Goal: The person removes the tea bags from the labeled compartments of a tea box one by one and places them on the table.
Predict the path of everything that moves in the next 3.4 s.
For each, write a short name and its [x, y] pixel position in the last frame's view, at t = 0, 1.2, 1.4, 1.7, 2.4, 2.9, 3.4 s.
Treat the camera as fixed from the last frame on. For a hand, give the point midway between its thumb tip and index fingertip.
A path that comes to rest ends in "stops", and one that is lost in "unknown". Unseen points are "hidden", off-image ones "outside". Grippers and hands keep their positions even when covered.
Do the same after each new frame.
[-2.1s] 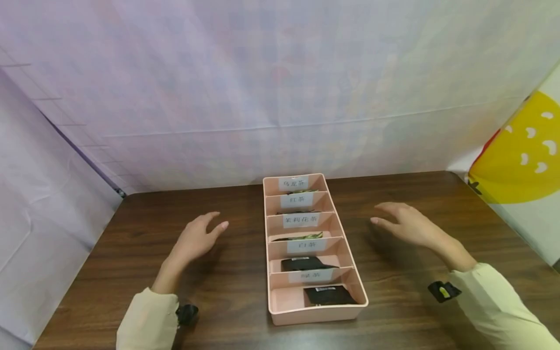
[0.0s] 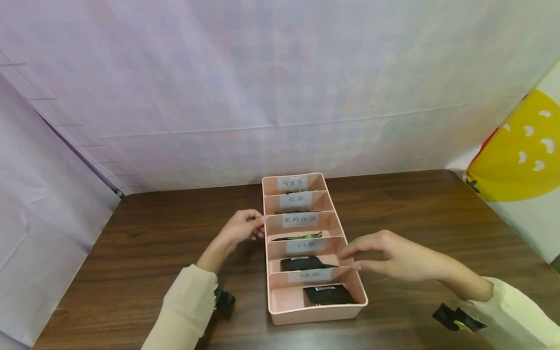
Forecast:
black tea bag with green label and white floral print: [328, 296] [326, 296] [327, 296] [328, 298] [329, 302] [331, 295] [328, 260]
right hand: [352, 260] [350, 300] [351, 300] [351, 299] [352, 296] [345, 279] [349, 240]

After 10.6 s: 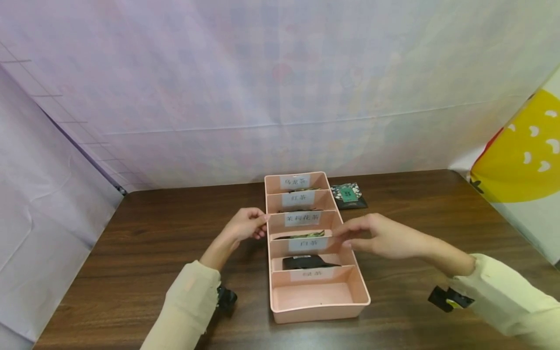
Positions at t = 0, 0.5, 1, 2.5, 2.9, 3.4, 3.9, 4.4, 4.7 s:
black tea bag with green label and brownish print: [304, 262] [304, 262] [305, 265] [313, 263] [313, 263] [318, 259] [325, 244] [341, 220] [357, 212]
right hand: [343, 239] [333, 259] [333, 265] [340, 264] [340, 262] [343, 249] [351, 223] [367, 198] [381, 191]

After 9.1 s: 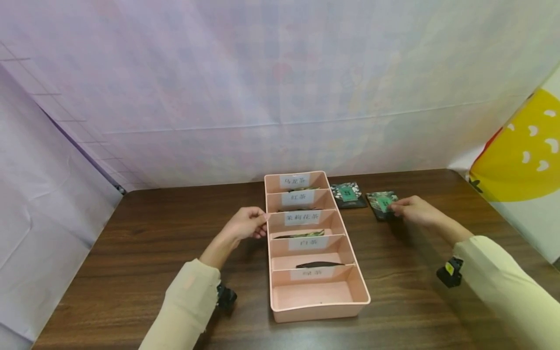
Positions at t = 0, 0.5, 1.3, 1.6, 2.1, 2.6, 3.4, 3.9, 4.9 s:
black tea bag with green label and brownish print: [385, 205] [381, 198] [377, 194] stops
right hand: [396, 205] [392, 198] [389, 192] [385, 193] [388, 189] [384, 184] [369, 194] [354, 218] [345, 258]

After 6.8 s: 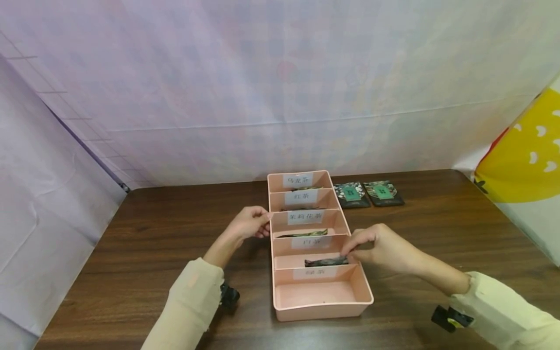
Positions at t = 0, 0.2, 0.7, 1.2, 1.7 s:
black tea bag with green label and gray print: [326, 262] [328, 259] [333, 245] [342, 229] [359, 218]
right hand: [350, 254] [351, 248] [358, 228] [370, 209] [387, 199]

